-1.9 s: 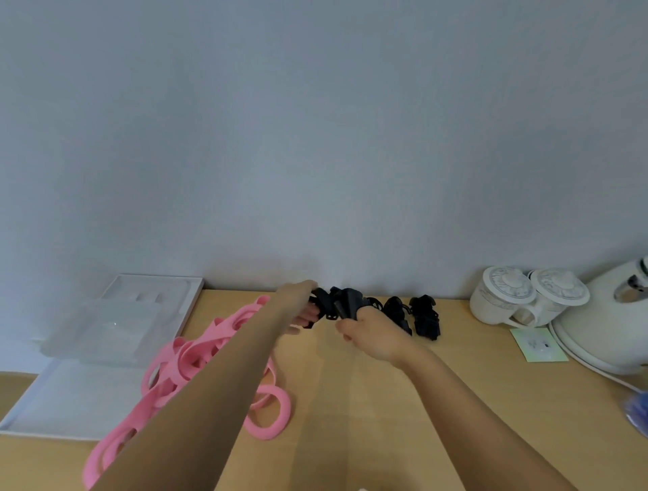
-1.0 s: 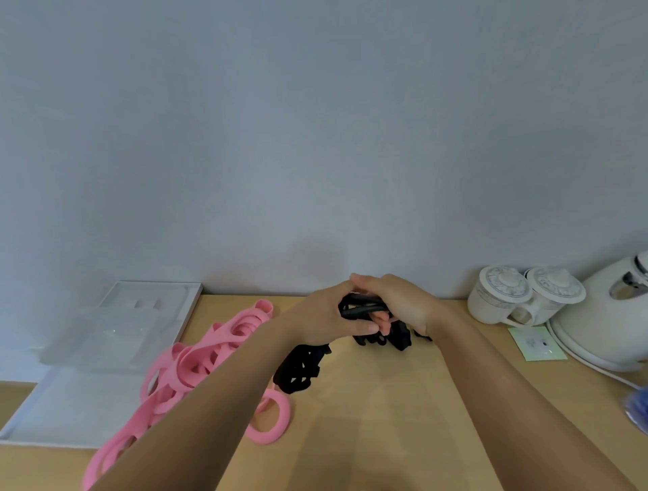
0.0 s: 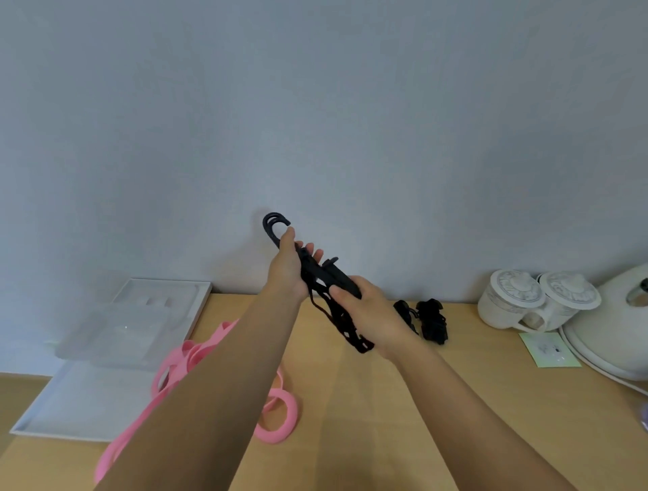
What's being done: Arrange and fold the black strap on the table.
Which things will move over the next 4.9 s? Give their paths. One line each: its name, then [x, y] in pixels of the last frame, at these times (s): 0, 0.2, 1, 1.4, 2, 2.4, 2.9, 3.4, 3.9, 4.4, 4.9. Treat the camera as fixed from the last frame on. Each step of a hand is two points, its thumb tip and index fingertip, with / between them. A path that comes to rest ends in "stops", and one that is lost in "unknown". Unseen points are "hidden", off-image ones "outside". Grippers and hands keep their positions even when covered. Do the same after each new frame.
black strap with hooks: [324, 283] [318, 265] [325, 249] [325, 250] [317, 260] [321, 258] [324, 260] [326, 281] [327, 276] [321, 286] [337, 306]
left hand: [296, 228]/[306, 245] [278, 223]/[288, 236] [275, 224]/[279, 227] [275, 220]/[287, 225] [268, 226]/[276, 233] [264, 227]/[270, 227] [272, 220]/[277, 230] [298, 212]/[309, 226] [301, 209]/[314, 225] [301, 225]/[303, 250] [342, 286]/[338, 308]
right hand: [330, 285]/[328, 283] [349, 274]/[340, 265] [370, 264]/[377, 262] [341, 280]/[344, 283] [334, 301]/[329, 293] [371, 273]/[367, 283] [377, 259]/[398, 281] [354, 312]/[369, 284] [306, 308]/[308, 288] [337, 321]/[344, 323] [364, 294]/[355, 244]

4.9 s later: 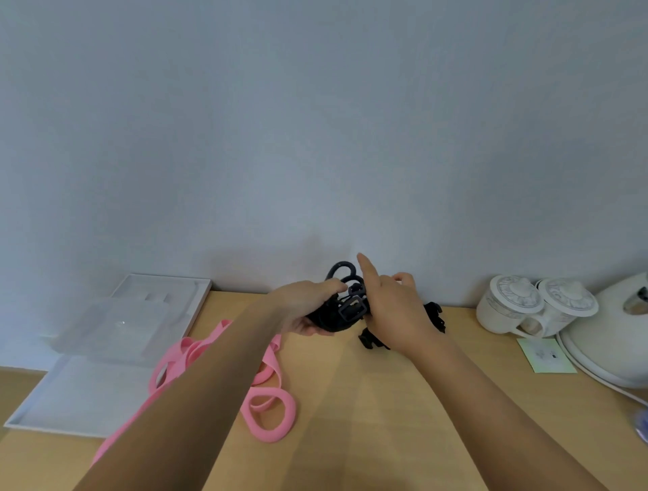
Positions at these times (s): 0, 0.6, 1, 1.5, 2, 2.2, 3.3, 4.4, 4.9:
black strap with hooks: [340, 307] [341, 324] [341, 320] [351, 311] [352, 313] [353, 312] [343, 276] [338, 286] [335, 287]
left hand: [345, 286]/[341, 309] [345, 306]/[338, 332] [371, 297]/[359, 298] [375, 342]/[363, 321] [345, 331]/[340, 327] [347, 326]/[344, 327] [325, 290]/[317, 290] [323, 287]/[314, 291] [319, 288]/[309, 290]
right hand: [367, 296]/[359, 245] [354, 299]/[338, 272] [373, 304]/[362, 295] [369, 308]/[361, 302] [371, 303]/[364, 305] [375, 304]/[364, 304] [362, 325]/[369, 306] [351, 309]/[342, 310] [343, 299]/[339, 312]

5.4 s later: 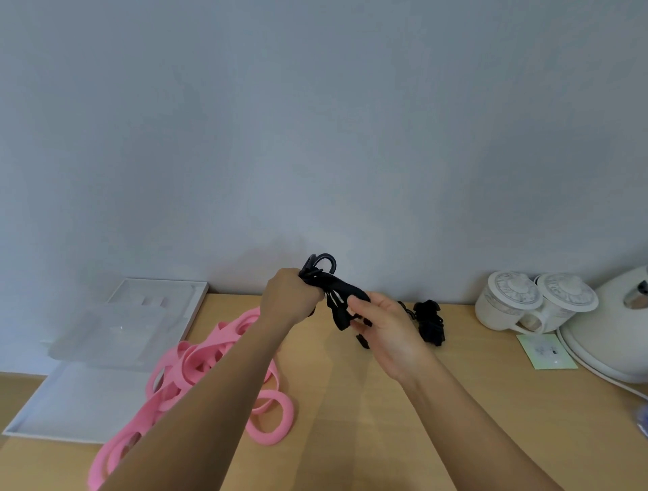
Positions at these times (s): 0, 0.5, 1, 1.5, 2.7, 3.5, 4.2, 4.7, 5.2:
black strap with hooks: [332, 288] [330, 288] [338, 289] [338, 297] [336, 290] [351, 276] [369, 267] [369, 281] [370, 296]
left hand: [315, 292]/[308, 294] [319, 302]/[310, 298] [325, 303]/[315, 299] [326, 301]/[314, 300] [335, 333]/[338, 341] [332, 276]/[328, 271] [365, 289]/[360, 282] [376, 318]/[369, 312] [382, 338]/[375, 338]
right hand: [345, 300]/[340, 301] [357, 291]/[372, 303] [358, 312]/[365, 319] [355, 322]/[365, 314] [351, 285]/[352, 283] [360, 280]/[368, 292] [388, 274]/[367, 263] [390, 274]/[385, 290] [376, 287]/[378, 283]

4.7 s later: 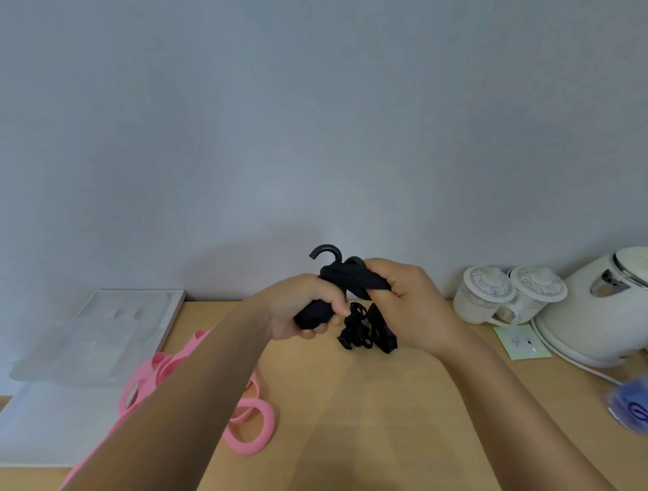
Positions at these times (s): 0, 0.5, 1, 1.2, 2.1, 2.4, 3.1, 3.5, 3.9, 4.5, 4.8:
black strap with hooks: [339, 283] [339, 300] [339, 299] [342, 292] [346, 269] [363, 281] [387, 306] [403, 315] [403, 317] [413, 324] [413, 324]
left hand: [347, 321]/[340, 315] [351, 341]/[344, 342] [360, 325]/[361, 324] [365, 319]/[363, 316] [366, 285]/[365, 279] [369, 303]/[367, 273] [373, 322]/[383, 306] [384, 342]/[369, 314] [383, 338]/[376, 307] [312, 351]/[309, 323] [230, 361]/[227, 338]
right hand: [361, 276]/[356, 292] [346, 290]/[345, 286] [349, 281]/[323, 257] [356, 276]/[334, 263] [352, 271]/[344, 246] [370, 261]/[353, 281] [382, 296]/[396, 299] [399, 316]/[409, 319] [399, 315]/[412, 319] [320, 343]/[320, 330] [248, 355]/[250, 339]

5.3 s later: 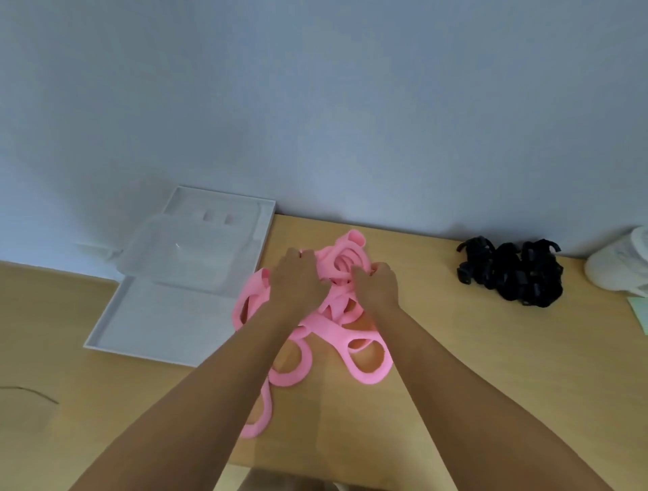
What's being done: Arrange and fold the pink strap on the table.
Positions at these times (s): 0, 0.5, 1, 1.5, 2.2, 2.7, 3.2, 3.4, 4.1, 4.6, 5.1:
pink strap with loop handles: [319, 322] [315, 319] [310, 294] [293, 305] [298, 281] [305, 197] [373, 154] [359, 132] [377, 90] [428, 176] [391, 194]
pink strap with loop handles: hidden hidden hidden [349, 286] [341, 256] [428, 208] [461, 99] [481, 49] [513, 174] [399, 131] [393, 138]
left hand: [321, 271]/[310, 256] [332, 271]/[324, 255] [339, 262]/[354, 262] [312, 258]/[324, 267] [316, 202]/[334, 217] outside/[375, 47] outside unknown
right hand: [357, 265]/[368, 267] [373, 275]/[375, 256] [343, 238]/[346, 221] [362, 266]/[360, 268] [357, 220]/[355, 213] outside unknown

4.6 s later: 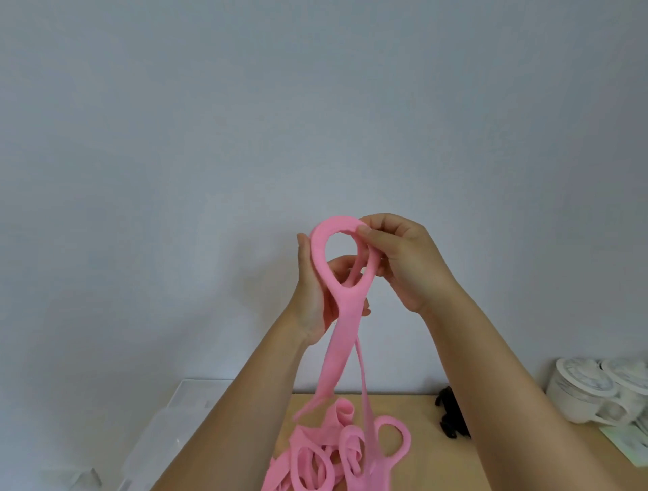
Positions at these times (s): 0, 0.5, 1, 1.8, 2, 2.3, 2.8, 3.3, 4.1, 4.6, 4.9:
pink strap with loop handles: [360, 349] [348, 361] [348, 364] [334, 330] [325, 343] [320, 354] [334, 343] [324, 365] [333, 433] [334, 434] [324, 407]
pink strap with loop handles: [344, 329] [344, 331] [333, 349] [340, 319] [332, 335] [328, 344] [338, 336] [328, 362] [339, 439] [340, 440] [328, 412]
pink strap with loop handles: [381, 471] [381, 471] [381, 471] [381, 471] [381, 471] [381, 471] [381, 471] [381, 471] [381, 471] [374, 454] [369, 388]
left hand: [304, 234]/[378, 273] [370, 262]/[380, 285] [370, 273]/[378, 283] [356, 249]/[363, 254] [333, 253]/[353, 261] [341, 266]/[350, 270] [348, 269]/[366, 273] [325, 284]/[345, 291] [348, 407]/[354, 415] [339, 387]/[355, 408] [304, 334]/[348, 356]
right hand: [358, 229]/[351, 232] [355, 239]/[351, 235] [357, 241]/[348, 235] [314, 349]/[326, 342] [306, 381]/[321, 366] [311, 397]/[324, 377] [306, 384]/[324, 368] [311, 415]/[327, 390] [396, 446]/[406, 419] [390, 409]/[390, 405] [385, 345]/[384, 339]

